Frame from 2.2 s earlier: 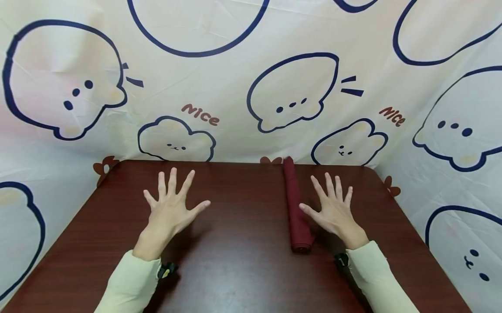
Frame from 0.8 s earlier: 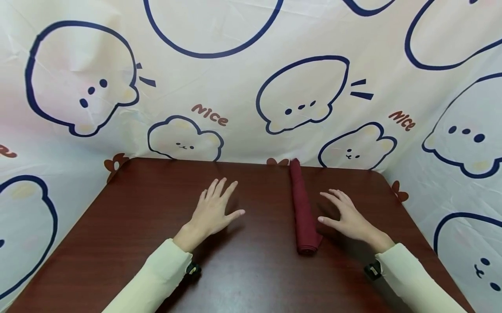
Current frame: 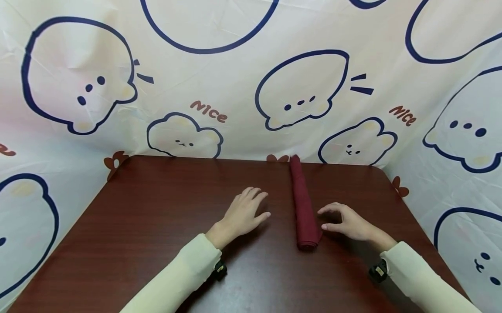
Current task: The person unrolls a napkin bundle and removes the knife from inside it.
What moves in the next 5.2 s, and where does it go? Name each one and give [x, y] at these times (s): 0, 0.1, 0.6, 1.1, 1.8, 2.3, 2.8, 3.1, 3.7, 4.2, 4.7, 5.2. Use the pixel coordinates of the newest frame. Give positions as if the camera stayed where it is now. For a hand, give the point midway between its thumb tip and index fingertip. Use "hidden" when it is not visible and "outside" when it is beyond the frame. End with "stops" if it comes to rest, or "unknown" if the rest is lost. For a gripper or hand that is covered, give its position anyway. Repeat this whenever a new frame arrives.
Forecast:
dark red cloth napkin: [303, 207] [303, 207] [303, 207] [303, 207] [302, 205] [301, 205] [297, 206] [295, 205] [295, 206] [295, 207] [291, 206] [286, 210]
right hand: [315, 219] [314, 221] [311, 228] [310, 232] stops

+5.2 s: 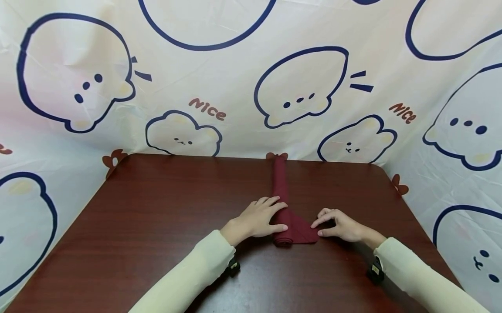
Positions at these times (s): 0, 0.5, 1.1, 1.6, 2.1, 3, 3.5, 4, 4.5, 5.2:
dark red cloth napkin: [285, 209] [285, 210] [285, 210] [283, 212] [279, 213] [274, 212] [275, 213] [274, 214] [266, 213] [265, 213]
left hand: [283, 216] [283, 215] [294, 218] [287, 217] [275, 216] [266, 216] [281, 218] [270, 220] [253, 218] [248, 218]

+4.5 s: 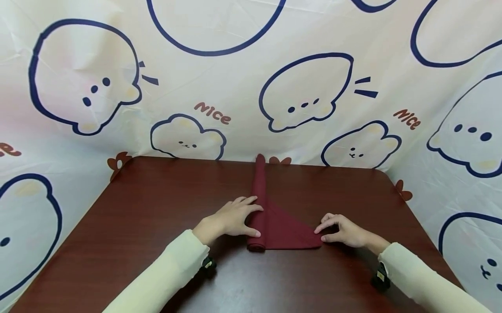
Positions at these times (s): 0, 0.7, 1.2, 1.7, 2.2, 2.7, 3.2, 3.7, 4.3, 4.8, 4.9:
left hand: [257, 222] [252, 222] [253, 222] [263, 215] [265, 223] [255, 221] [240, 219] [234, 219] [239, 216] [250, 218] [252, 219]

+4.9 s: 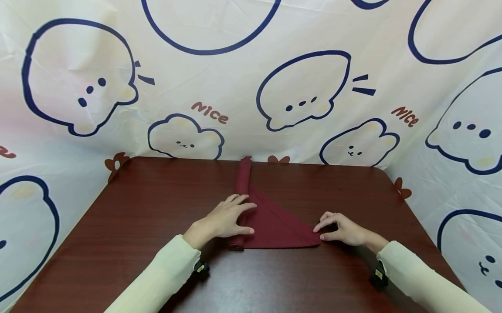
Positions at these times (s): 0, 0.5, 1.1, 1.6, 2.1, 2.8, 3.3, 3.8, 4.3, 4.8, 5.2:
dark red cloth napkin: [260, 217] [260, 216] [255, 214] [251, 214] [251, 215] [251, 214] [251, 214] [250, 214] [247, 214] stops
left hand: [250, 219] [247, 222] [233, 220] [219, 219] [219, 219] [235, 214] [234, 219] [229, 218] [220, 216] [210, 216] [206, 216]

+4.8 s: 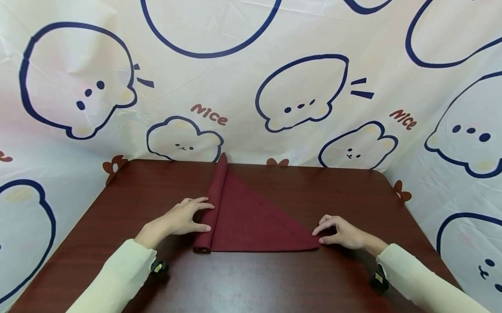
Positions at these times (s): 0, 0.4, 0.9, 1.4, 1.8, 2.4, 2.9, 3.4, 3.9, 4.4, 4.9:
dark red cloth napkin: [243, 217] [243, 218] [251, 219] [272, 220] [279, 219] [278, 219] [278, 218] [278, 219] [276, 219] [273, 219] [272, 219]
left hand: [208, 219] [204, 219] [214, 222] [237, 222] [243, 221] [241, 219] [254, 216] [254, 221] [245, 220] [234, 219] [231, 218]
right hand: [311, 239] [310, 239] [320, 241] [341, 241] [348, 240] stops

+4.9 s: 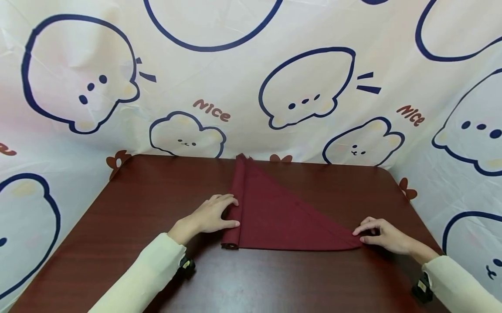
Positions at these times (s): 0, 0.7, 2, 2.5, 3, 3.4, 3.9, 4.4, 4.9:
dark red cloth napkin: [275, 216] [274, 216] [269, 215] [269, 214] [265, 214] stops
left hand: [234, 215] [242, 221] [227, 217] [226, 221] [213, 219] [209, 218] [216, 215] [219, 219] [217, 220]

